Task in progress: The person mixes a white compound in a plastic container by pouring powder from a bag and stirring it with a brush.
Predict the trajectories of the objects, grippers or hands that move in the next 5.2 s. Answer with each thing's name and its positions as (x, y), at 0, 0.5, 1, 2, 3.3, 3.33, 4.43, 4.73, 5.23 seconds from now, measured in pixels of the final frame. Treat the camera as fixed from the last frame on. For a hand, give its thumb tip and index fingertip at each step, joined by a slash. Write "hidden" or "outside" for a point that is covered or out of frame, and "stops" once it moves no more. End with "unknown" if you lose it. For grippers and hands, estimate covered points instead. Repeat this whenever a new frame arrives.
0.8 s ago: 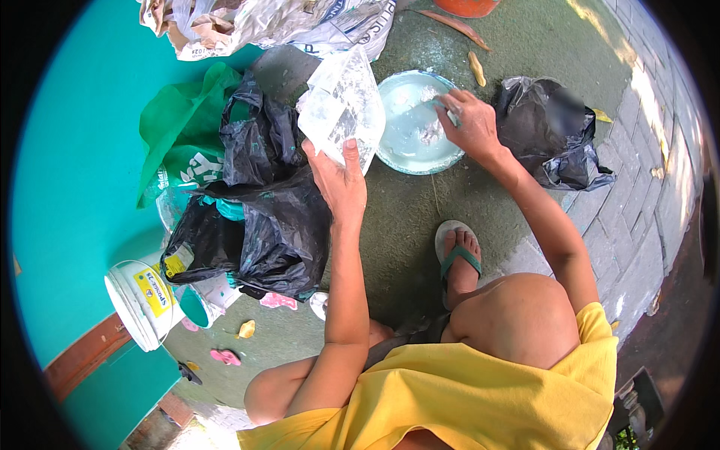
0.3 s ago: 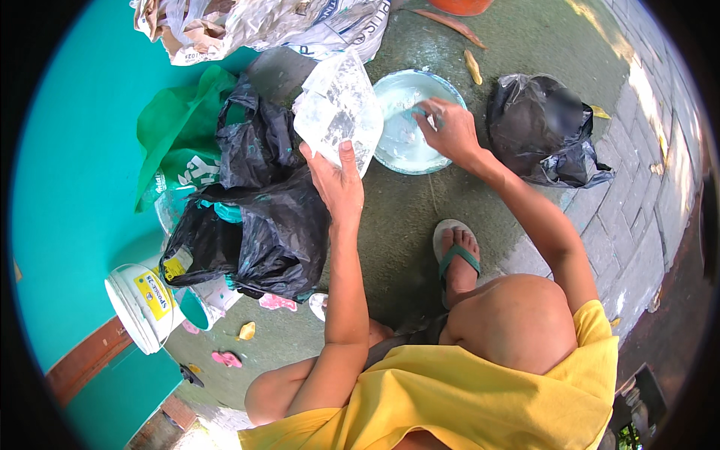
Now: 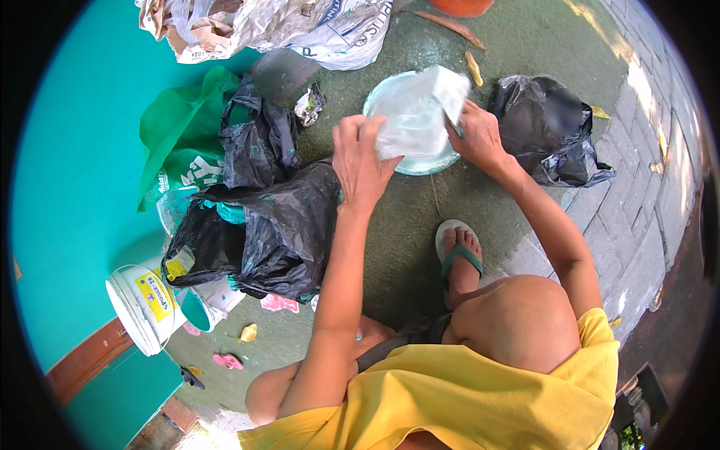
clear rectangular plastic tub: (416, 115) (335, 114) (317, 110) (319, 100) stops
small stirring brush: (429, 109) (442, 104) (443, 105) (416, 126) (438, 115) (437, 109) (458, 111) (453, 139) (430, 116)
left hand: (397, 151)/(377, 119) (324, 132)/(312, 126) (315, 121)/(308, 127) (365, 157)/(372, 148) (364, 161)/(384, 160) (363, 161)/(383, 160) (369, 161)/(390, 163) (366, 163)/(389, 169) (362, 161)/(385, 164)
right hand: (446, 119)/(445, 114) (438, 108)/(439, 101) (445, 111)/(444, 103) (427, 127)/(416, 122) (437, 119)/(435, 114) (437, 113)/(436, 108) (465, 116)/(465, 113) (456, 142)/(456, 138) (433, 119)/(431, 115)

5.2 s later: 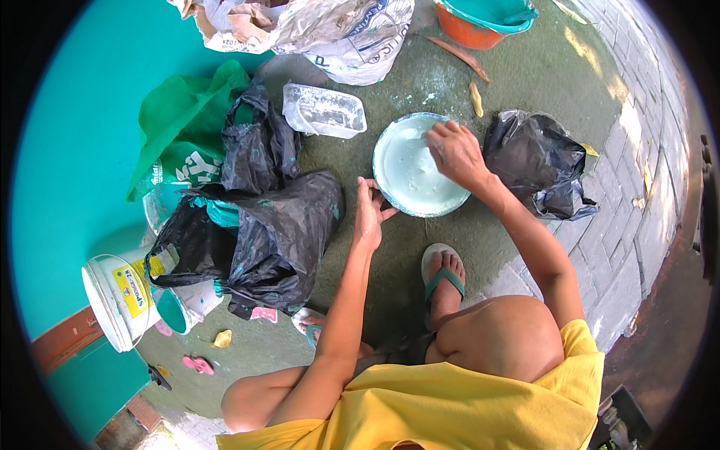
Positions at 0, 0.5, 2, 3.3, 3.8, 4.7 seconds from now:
small stirring brush: (431, 142) (442, 190) (432, 145) (437, 157) (439, 134) (433, 200)
right hand: (434, 145)/(432, 140) (449, 191)/(445, 188) (441, 147)/(433, 141) (444, 166)/(438, 161) (444, 138)/(439, 132) (436, 207)/(429, 198)

